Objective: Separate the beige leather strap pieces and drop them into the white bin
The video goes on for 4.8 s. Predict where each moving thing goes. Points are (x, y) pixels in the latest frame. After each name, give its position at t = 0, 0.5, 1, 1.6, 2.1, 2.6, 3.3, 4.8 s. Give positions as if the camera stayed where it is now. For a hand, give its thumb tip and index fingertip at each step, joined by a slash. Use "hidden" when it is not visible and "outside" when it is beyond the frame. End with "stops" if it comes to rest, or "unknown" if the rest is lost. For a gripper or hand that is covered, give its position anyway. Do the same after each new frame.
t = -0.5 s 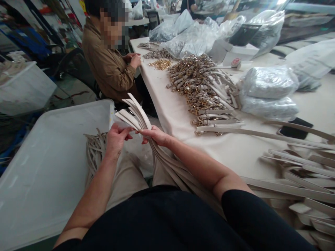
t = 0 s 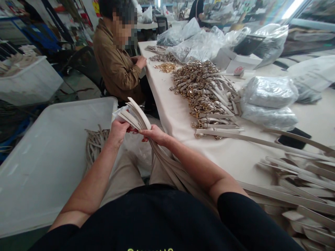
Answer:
bundle of beige leather straps: (159, 153) (161, 153) (162, 153) (161, 151) (155, 152) (150, 158) (153, 159) (153, 160)
clear plastic sleeve: (120, 116) (137, 146) (139, 141) (140, 146) (79, 135) (81, 151) (99, 150) (101, 153)
left hand: (132, 121)/(130, 118) (145, 138)/(145, 137) (139, 151)/(139, 146) (144, 166)/(143, 167) (40, 135)/(34, 144) (92, 145)/(92, 148) (101, 147)/(100, 148) (104, 151)/(103, 151)
right hand: (136, 132)/(136, 131) (140, 126)/(139, 127) (142, 125)/(142, 124) (142, 126)/(141, 125) (136, 132)/(134, 136) (124, 149)/(128, 154) (125, 151)/(130, 156) (127, 152)/(136, 159)

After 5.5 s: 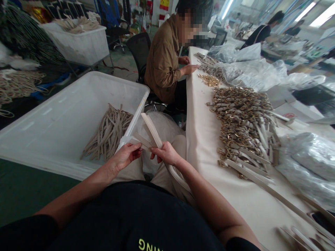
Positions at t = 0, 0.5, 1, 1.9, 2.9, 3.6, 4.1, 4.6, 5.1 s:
bundle of beige leather straps: (172, 169) (168, 166) (168, 168) (167, 172) (157, 168) (166, 175) (164, 174) (167, 174) (168, 169)
single beige leather strap: (146, 146) (138, 147) (131, 149) (136, 150) (119, 143) (135, 161) (132, 157) (135, 156) (139, 153)
clear plastic sleeve: (128, 140) (119, 143) (111, 143) (121, 145) (86, 127) (115, 160) (112, 152) (120, 150) (127, 146)
left hand: (142, 144)/(140, 145) (130, 146)/(127, 147) (133, 150)/(131, 150) (136, 150)/(132, 150) (108, 140)/(108, 142) (137, 163)/(131, 166) (136, 157)/(133, 157) (139, 156)/(137, 155) (140, 152)/(137, 152)
right hand: (148, 149)/(151, 156) (146, 150)/(149, 156) (141, 156)/(144, 161) (145, 157)/(145, 162) (131, 154)/(129, 157) (142, 167)/(143, 171) (141, 161)/(140, 166) (142, 159)/(142, 163) (144, 155)/(143, 159)

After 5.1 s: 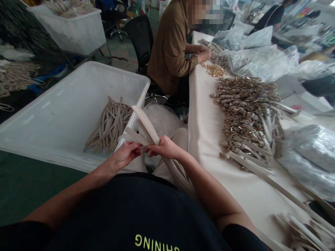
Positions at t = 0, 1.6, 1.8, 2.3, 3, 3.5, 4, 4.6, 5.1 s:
bundle of beige leather straps: (171, 162) (186, 165) (188, 155) (192, 153) (188, 150) (183, 155) (191, 148) (190, 152) (194, 152)
single beige leather strap: (141, 146) (135, 163) (143, 180) (156, 182) (158, 175) (166, 163) (160, 149) (81, 126) (105, 98)
clear plastic sleeve: (130, 139) (135, 163) (143, 180) (156, 182) (158, 175) (166, 163) (160, 149) (81, 126) (105, 98)
right hand: (146, 148)/(146, 152) (175, 138)/(168, 142) (180, 125)/(167, 125) (183, 119)/(176, 118) (183, 118)/(180, 122) (176, 120)/(171, 122) (183, 118)/(182, 120) (185, 118)/(181, 122) (194, 115)/(189, 118)

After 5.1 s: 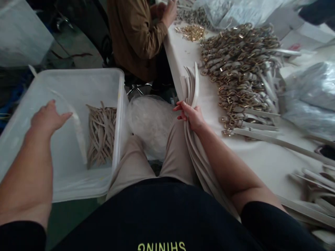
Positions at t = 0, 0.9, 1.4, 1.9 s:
bundle of beige leather straps: (194, 143) (193, 139) (184, 145) (184, 156)
clear plastic sleeve: hidden (146, 131) (142, 115) (147, 96)
left hand: (74, 107)/(60, 98) (149, 130)/(148, 134) (147, 116)/(148, 118) (156, 105)/(154, 110)
right hand: (181, 102)/(177, 106) (177, 102)/(173, 108) (164, 116)/(162, 118) (152, 130)/(156, 125)

